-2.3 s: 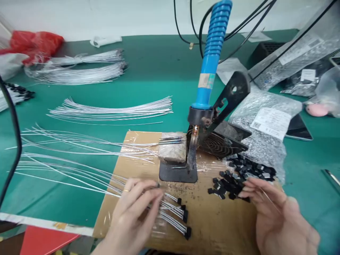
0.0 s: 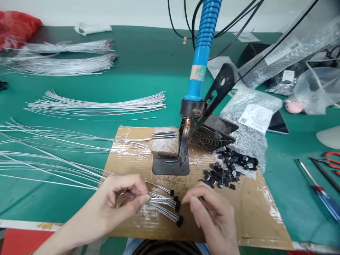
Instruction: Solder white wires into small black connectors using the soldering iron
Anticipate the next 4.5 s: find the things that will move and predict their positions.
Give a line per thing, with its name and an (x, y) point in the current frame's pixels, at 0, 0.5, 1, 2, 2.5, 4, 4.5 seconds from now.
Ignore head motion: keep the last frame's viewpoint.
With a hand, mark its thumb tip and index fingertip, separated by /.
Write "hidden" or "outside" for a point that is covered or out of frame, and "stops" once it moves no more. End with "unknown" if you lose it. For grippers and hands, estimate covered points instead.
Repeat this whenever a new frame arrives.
thin silver solder wire: (220, 204) (199, 219) (212, 214) (233, 206) (222, 209) (213, 208) (213, 208)
white wire leads: (72, 166) (80, 171) (95, 173) (97, 172) (99, 170) (107, 165) (106, 164)
small black connector: hidden hidden hidden (212, 173) (194, 185) (181, 186) (181, 185)
left hand: (146, 193)/(140, 208) (152, 202)/(153, 203) unknown
right hand: (191, 195)/(186, 209) (173, 203)/(174, 217) (194, 200)/(182, 204) (215, 175)/(212, 174) (198, 182)/(192, 182) (186, 182)/(181, 186) (187, 183)/(182, 183)

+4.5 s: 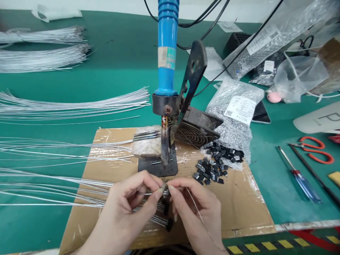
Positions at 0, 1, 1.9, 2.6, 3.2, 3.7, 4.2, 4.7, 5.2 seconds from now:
thin silver solder wire: (199, 212) (197, 214) (204, 205) (197, 205) (196, 206) (199, 194) (200, 213) (181, 185) (192, 206)
white wire leads: (69, 181) (68, 176) (66, 174) (71, 175) (71, 175) (69, 174) (68, 173) (66, 173) (65, 172)
small black connector: (166, 191) (168, 178) (168, 176) (168, 179) (168, 180) (170, 178) (169, 174) (168, 173) (168, 171)
left hand: (162, 190)/(160, 199) (163, 180)/(160, 187) (162, 175)/(158, 183) (165, 180)/(162, 188) (165, 179)/(162, 188) (163, 177)/(161, 185) (161, 175)/(159, 182) (160, 175)/(158, 180) (161, 171)/(159, 177)
right hand: (172, 187)/(168, 188) (183, 187)/(185, 201) (190, 177)/(186, 180) (174, 179)/(168, 177) (174, 179)/(168, 180) (194, 178)/(185, 168) (190, 182)/(187, 193) (191, 184)/(186, 199) (177, 184)/(182, 195)

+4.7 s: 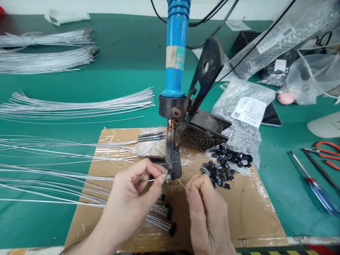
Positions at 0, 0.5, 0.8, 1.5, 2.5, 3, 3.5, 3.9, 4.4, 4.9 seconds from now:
thin silver solder wire: (186, 189) (198, 212) (198, 211) (196, 208) (195, 212) (195, 213) (193, 211) (193, 212) (193, 214) (192, 214)
white wire leads: (72, 173) (70, 172) (70, 171) (68, 171) (67, 171) (67, 172) (65, 172) (63, 172) stops
right hand: (196, 189)/(190, 204) (182, 188)/(187, 200) (180, 186)/(186, 198) (180, 186)/(185, 197) (180, 186)/(183, 197) (179, 187)/(182, 197) (179, 187)/(182, 196) (179, 187)/(181, 195) stops

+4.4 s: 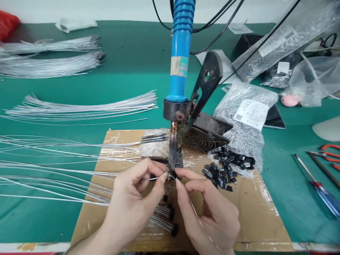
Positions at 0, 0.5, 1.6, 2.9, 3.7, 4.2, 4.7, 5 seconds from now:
thin silver solder wire: (195, 213) (194, 214) (192, 214) (193, 216) (195, 215) (195, 216) (209, 212) hidden
white wire leads: (72, 171) (74, 170) (71, 170) (67, 172) (68, 172) (68, 172) (68, 176) (65, 186)
small black connector: (173, 174) (173, 174) (173, 175) (173, 175) (173, 175) (173, 175) (171, 184) (172, 199)
left hand: (164, 175)/(165, 183) (166, 174)/(166, 182) (165, 174)/(166, 184) (165, 176)/(167, 185) (165, 176)/(167, 184) (165, 176)/(166, 185) (162, 184)/(161, 194) (155, 200)/(161, 203)
right hand: (181, 186)/(182, 193) (181, 186)/(182, 194) (182, 183)/(179, 191) (183, 182)/(179, 192) (180, 182)/(179, 191) (181, 182)/(178, 192) (219, 177)/(212, 185) (264, 180)/(231, 173)

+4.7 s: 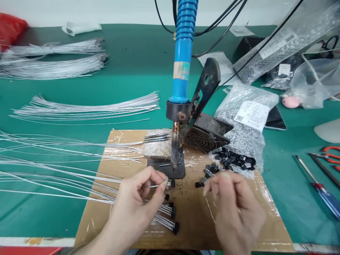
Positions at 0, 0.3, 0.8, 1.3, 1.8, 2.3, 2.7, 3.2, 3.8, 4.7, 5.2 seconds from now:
thin silver solder wire: (210, 210) hidden hidden hidden hidden hidden hidden (211, 223) (209, 220) (202, 221) (226, 219)
white wire leads: (77, 171) (73, 182) (99, 186) stops
small black connector: (173, 183) (173, 198) (176, 195) stops
white wire leads: hidden hidden (60, 152) (61, 154) (31, 164) (77, 188) (83, 191) (82, 193) (81, 194) (83, 192) (98, 183)
left hand: (163, 183)/(163, 192) (157, 198)/(163, 201) (118, 168)/(129, 158) (113, 168)/(123, 164) (105, 172)/(109, 170) (143, 197)/(151, 200) (141, 199)/(151, 204) (141, 204)/(153, 202) (146, 198)/(156, 199) (143, 216)/(165, 203) unknown
right hand: (220, 176)/(213, 184) (265, 180)/(232, 173) (247, 184)/(221, 178) (241, 182)/(218, 180) (238, 182)/(219, 181) (244, 191)/(223, 188) (227, 191)/(210, 193) (176, 208)/(182, 226) (176, 205)/(182, 222) (172, 204)/(179, 222) (197, 203)/(203, 223)

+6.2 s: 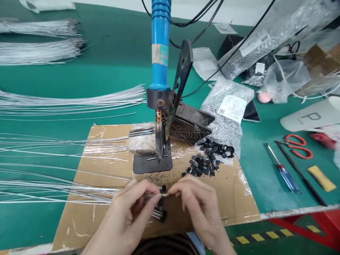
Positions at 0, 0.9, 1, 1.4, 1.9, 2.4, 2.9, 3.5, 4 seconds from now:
thin silver solder wire: (203, 210) (217, 205) (218, 207) (216, 201) (199, 205) (196, 206) (196, 199) (189, 186) (196, 206)
white wire leads: (74, 190) (63, 190) (63, 189) (65, 187) (69, 184) (70, 183) (67, 181) (66, 179) (65, 178)
small black connector: hidden (187, 171) (189, 173) (181, 175) (165, 185) (164, 187) (167, 184) (165, 177) (165, 174)
left hand: (156, 195)/(158, 202) (155, 189)/(152, 198) (154, 187)/(152, 196) (155, 186)/(153, 193) (161, 189)/(158, 197) (162, 188)/(158, 195) (161, 184)/(156, 191) (159, 178)/(156, 184) (156, 175)/(154, 182)
right hand: (180, 186)/(172, 195) (189, 171)/(191, 174) (191, 172)/(191, 174) (185, 177)/(182, 177) (167, 181)/(166, 184) (165, 182)/(165, 187) (220, 187)/(196, 178) (196, 183)/(189, 175) (186, 184)/(183, 203)

